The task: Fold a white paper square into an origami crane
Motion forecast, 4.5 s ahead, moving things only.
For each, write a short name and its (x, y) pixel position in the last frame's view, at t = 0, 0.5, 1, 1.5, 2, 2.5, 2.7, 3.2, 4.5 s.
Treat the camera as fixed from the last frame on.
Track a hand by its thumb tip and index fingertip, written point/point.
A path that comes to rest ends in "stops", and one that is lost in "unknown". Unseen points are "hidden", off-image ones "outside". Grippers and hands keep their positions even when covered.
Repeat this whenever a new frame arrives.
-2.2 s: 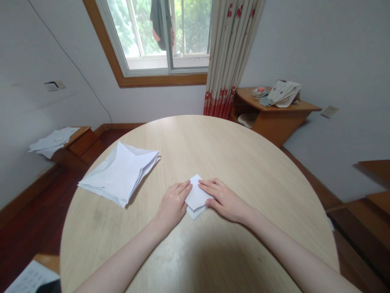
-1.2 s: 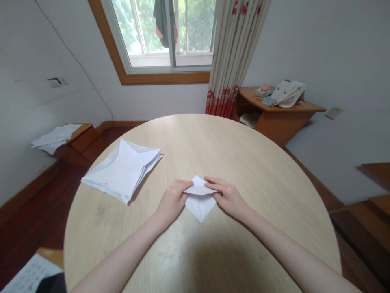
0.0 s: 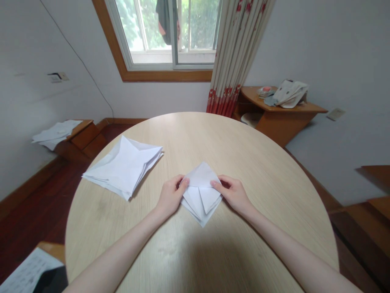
folded white origami paper: (202, 194) (201, 195) (202, 188) (201, 188) (203, 203) (203, 206) (202, 204) (201, 199) (198, 202)
left hand: (189, 179)/(190, 185) (190, 181)/(192, 183) (198, 207)/(205, 201) (205, 207)/(206, 204) (191, 192)/(194, 179) (188, 196)/(192, 194) (190, 191)/(190, 193) (193, 190)/(190, 187) (196, 192)/(190, 176)
right hand: (211, 183)/(209, 185) (209, 189)/(207, 188) (212, 189)/(211, 175) (212, 185)/(211, 186) (210, 190)/(206, 194) (212, 192)/(208, 197) (207, 190)/(208, 193) (204, 188)/(210, 187) (215, 200)/(204, 204)

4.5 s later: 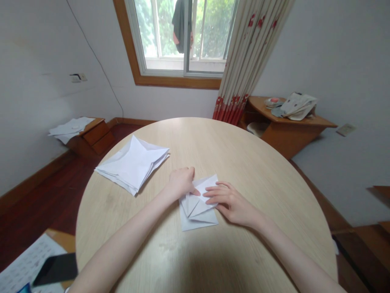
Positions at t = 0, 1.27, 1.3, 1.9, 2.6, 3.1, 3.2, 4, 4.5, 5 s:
left hand: (198, 195)/(193, 178) (187, 204)/(183, 207) (187, 204)/(183, 206) (182, 202)/(182, 203) (185, 206)/(180, 201) (178, 208)/(177, 201) (177, 208)/(177, 201) (185, 223)/(198, 213) (189, 220)/(200, 215) (183, 223)/(199, 211)
right hand: (216, 204)/(206, 206) (200, 208)/(205, 206) (200, 207)/(205, 206) (199, 198)/(201, 202) (195, 202)/(200, 202) (198, 201)/(200, 203) (198, 201)/(200, 203) (202, 202)/(200, 196) (212, 197)/(208, 196) (214, 197)/(217, 201)

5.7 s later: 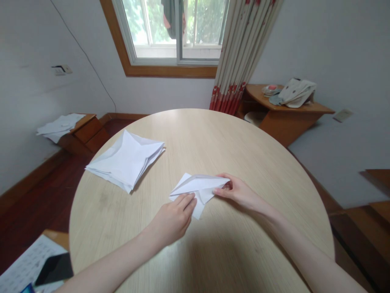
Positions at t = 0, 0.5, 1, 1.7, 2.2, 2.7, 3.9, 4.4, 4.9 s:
folded white origami paper: (199, 190) (198, 198) (218, 249) (221, 254) (221, 255) (208, 236) (205, 200) (202, 198) (202, 198)
left hand: (189, 212)/(197, 202) (193, 219)/(203, 214) (191, 195)/(189, 189) (191, 201)/(192, 203) (194, 198)/(191, 204) (182, 187)/(180, 195) (185, 194)/(187, 188) (190, 203)/(196, 200) (190, 206)/(199, 203)
right hand: (212, 191)/(213, 182) (210, 184)/(210, 177) (197, 203)/(205, 210) (194, 207)/(199, 219) (194, 206)/(201, 217) (198, 210)/(208, 218) (217, 193)/(209, 192) (209, 205)/(200, 206) (212, 204)/(202, 206)

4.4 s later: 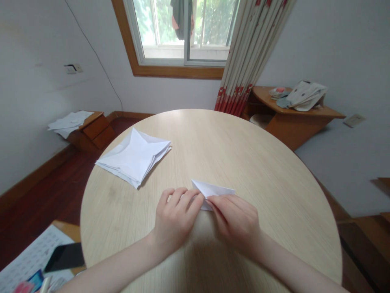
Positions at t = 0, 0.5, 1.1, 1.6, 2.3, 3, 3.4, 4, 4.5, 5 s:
folded white origami paper: (208, 196) (208, 196) (209, 196) (212, 196) (213, 209) (219, 212) (217, 214) (209, 209) stops
left hand: (198, 200)/(203, 198) (197, 203)/(206, 201) (199, 205)/(208, 200) (194, 192)/(193, 178) (196, 188)/(199, 188) (189, 194)/(188, 177) (209, 225)/(204, 213) (206, 212)/(197, 212) (203, 207)/(200, 207) (204, 208)/(196, 209)
right hand: (216, 203)/(207, 203) (219, 202)/(208, 204) (215, 201)/(209, 205) (225, 188)/(220, 191) (217, 186)/(216, 189) (212, 187)/(213, 189) (209, 192)/(208, 188) (214, 213)/(218, 216) (212, 209)/(216, 213) (214, 208)/(223, 210)

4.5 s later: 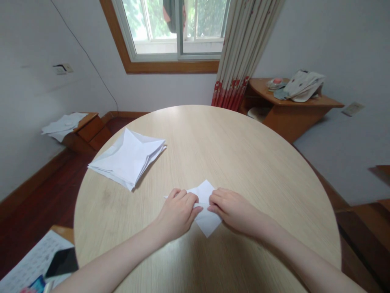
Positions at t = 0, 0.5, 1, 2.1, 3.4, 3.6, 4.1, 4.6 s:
folded white origami paper: (205, 207) (206, 207) (207, 207) (199, 199) (196, 198) (197, 198) (203, 195) (203, 195)
left hand: (200, 206)/(197, 206) (201, 207)/(193, 208) (201, 207)/(192, 207) (198, 204)/(190, 200) (172, 195)/(162, 196) (172, 195)/(162, 193) (170, 192)/(162, 191) (168, 191)/(166, 191)
right hand: (209, 208)/(214, 211) (212, 206)/(220, 208) (220, 206)/(231, 205) (205, 196)/(205, 198) (203, 202)/(206, 197) (204, 202)/(208, 198) (213, 198)/(218, 194) (213, 198)/(219, 196)

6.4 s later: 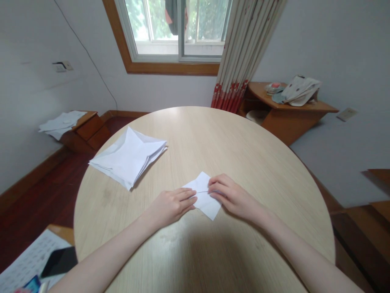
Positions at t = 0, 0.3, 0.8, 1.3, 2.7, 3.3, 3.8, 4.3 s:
left hand: (194, 207)/(197, 201) (194, 207)/(193, 205) (194, 204)/(194, 205) (195, 196)/(194, 200) (193, 196)/(187, 195) (183, 196)/(179, 194) (181, 193)/(189, 195) (194, 204)/(204, 196)
right hand: (214, 192)/(209, 195) (202, 206)/(201, 205) (203, 203)/(201, 204) (202, 194)/(202, 199) (204, 195)/(209, 193) (213, 196)/(216, 193) (215, 196)/(216, 193) (213, 183)/(206, 171)

